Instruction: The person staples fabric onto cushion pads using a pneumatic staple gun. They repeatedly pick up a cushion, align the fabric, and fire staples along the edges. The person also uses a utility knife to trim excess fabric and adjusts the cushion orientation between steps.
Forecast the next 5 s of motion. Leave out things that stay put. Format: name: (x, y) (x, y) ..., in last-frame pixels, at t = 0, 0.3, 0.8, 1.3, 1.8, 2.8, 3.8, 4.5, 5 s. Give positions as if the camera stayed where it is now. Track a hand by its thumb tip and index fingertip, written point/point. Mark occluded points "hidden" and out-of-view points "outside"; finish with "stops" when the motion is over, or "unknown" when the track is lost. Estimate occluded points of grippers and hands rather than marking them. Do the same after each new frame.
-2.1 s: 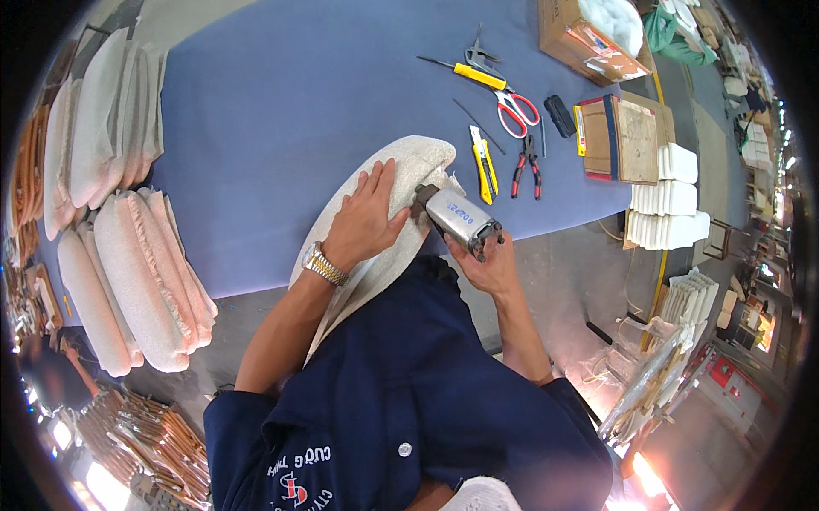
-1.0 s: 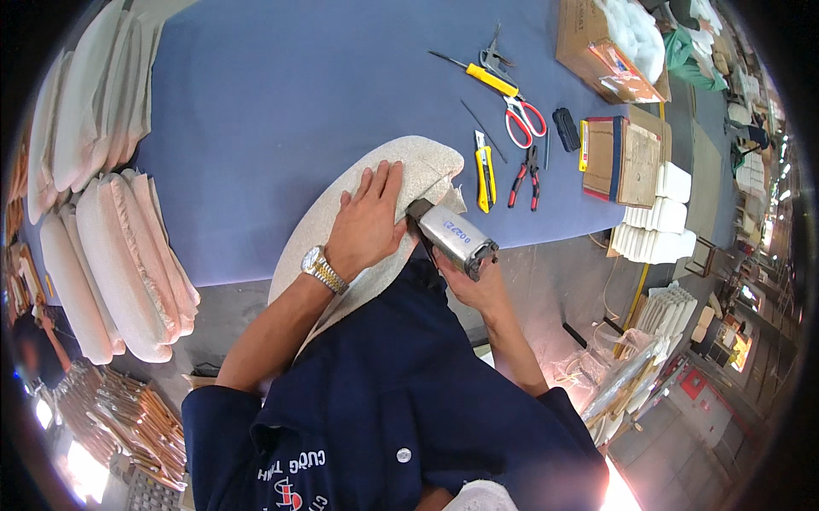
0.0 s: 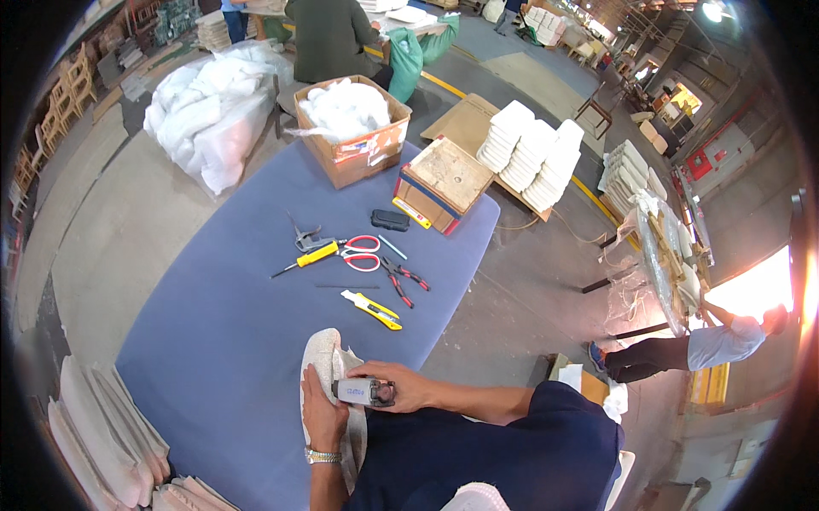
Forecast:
silver pneumatic staple gun: (363, 392) (362, 388) (368, 391) (378, 386) (382, 391) (384, 409) (382, 418) (387, 426) (391, 435)
left hand: (342, 398)/(308, 365) (339, 406)/(305, 368) (346, 413)/(306, 387) (353, 408)/(313, 382) (354, 408)/(313, 379) (354, 414)/(317, 381) (354, 433)/(309, 409) (359, 436)/(315, 410) (357, 438)/(316, 410)
right hand: (366, 404)/(347, 376) (368, 404)/(345, 375) (372, 406)/(351, 379) (383, 404)/(358, 377) (384, 409)/(359, 381) (385, 419)/(359, 397) (387, 431)/(361, 404) (390, 436)/(363, 411) (394, 447)/(367, 420)

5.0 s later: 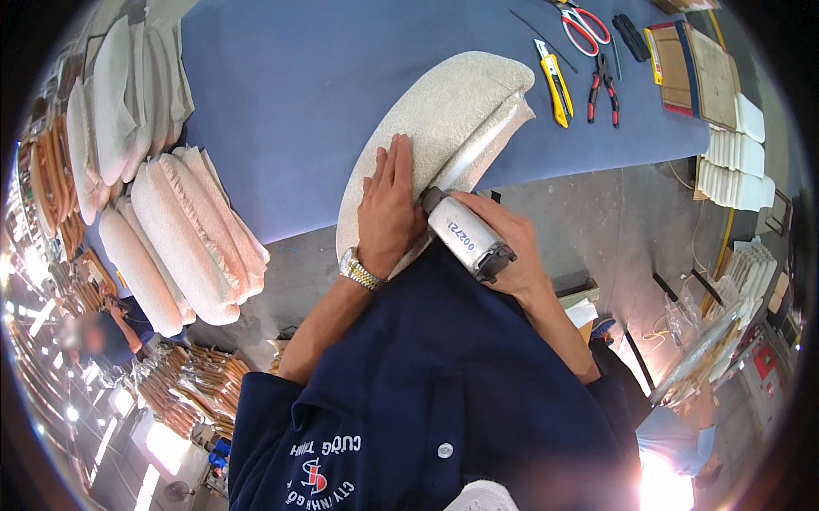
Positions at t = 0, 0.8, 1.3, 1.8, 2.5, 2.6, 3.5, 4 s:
beige fabric-covered cushion pad: (429, 147) (408, 146) (407, 145) (423, 147) (421, 139) (421, 143) (411, 143) (402, 154)
silver pneumatic staple gun: (467, 235) (429, 210) (441, 213) (415, 226) (410, 221) (410, 228) (411, 216) (428, 239)
left hand: (418, 201)/(401, 136) (394, 201)/(366, 139) (400, 199)/(371, 143) (390, 207)/(367, 151) (396, 204)/(370, 143) (396, 206)/(369, 145) (393, 213)/(365, 146) (396, 217)/(371, 150)
right hand: (456, 249)/(457, 194) (422, 228)/(426, 173) (426, 232)/(427, 181) (411, 253)/(416, 191) (401, 243)/(402, 195) (401, 248)/(402, 198) (403, 235)/(409, 192) (415, 253)/(412, 209)

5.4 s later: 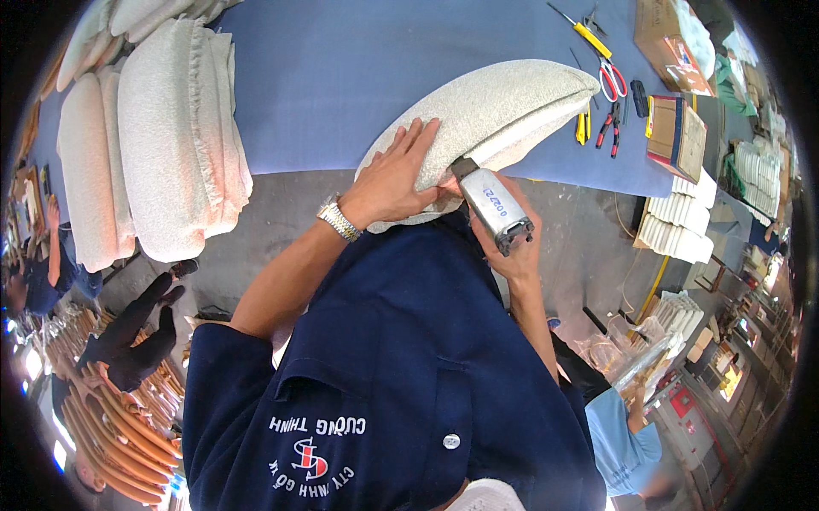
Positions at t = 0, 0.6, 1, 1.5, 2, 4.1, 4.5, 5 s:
beige fabric-covered cushion pad: (473, 125) (469, 133) (473, 129) (474, 126) (469, 127) (459, 114) (469, 118) (488, 110)
silver pneumatic staple gun: (493, 206) (482, 220) (483, 224) (474, 233) (463, 227) (429, 220) (417, 236) (564, 177)
left hand: (446, 191)/(431, 120) (449, 199)/(442, 128) (447, 200)/(446, 128) (417, 193)/(411, 124) (417, 191)/(413, 127) (412, 177)/(403, 123) (408, 191)/(399, 137) (401, 195)/(386, 137)
right hand: (475, 216)/(487, 176) (480, 220)/(489, 193) (473, 232)/(480, 191) (459, 226)/(468, 181) (455, 221)/(464, 177) (449, 212)/(461, 177) (437, 234)/(433, 186) (530, 184)/(542, 165)

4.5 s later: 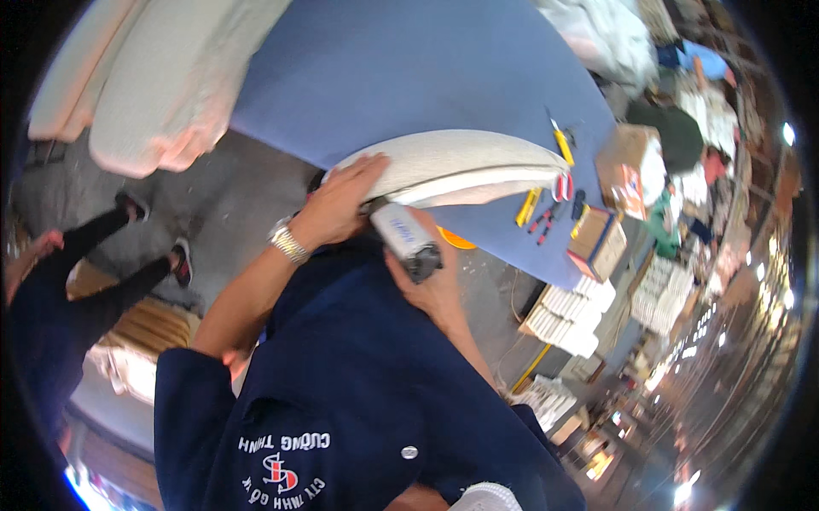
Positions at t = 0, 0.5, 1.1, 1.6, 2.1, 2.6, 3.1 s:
beige fabric-covered cushion pad: (448, 167) (464, 168) (436, 137) (445, 126) (427, 113) (428, 109) (439, 100)
silver pneumatic staple gun: (406, 239) (508, 242) (503, 181) (512, 192) stops
yellow utility knife: (529, 206) (529, 206) (529, 206) (529, 206) (580, 176) (657, 122) (594, 48)
left hand: (365, 208)/(383, 157) (360, 209)/(373, 152) (459, 144)/(463, 117) (451, 133)/(480, 139) (425, 122)/(452, 133) (406, 42)/(400, 13) (412, 18)/(398, 14)
right hand: (387, 254)/(402, 209) (467, 242)/(480, 230) (496, 190)/(511, 171) (515, 192)/(525, 184) (580, 182)/(588, 168) (652, 143)/(634, 106) (590, 50)/(574, 30)

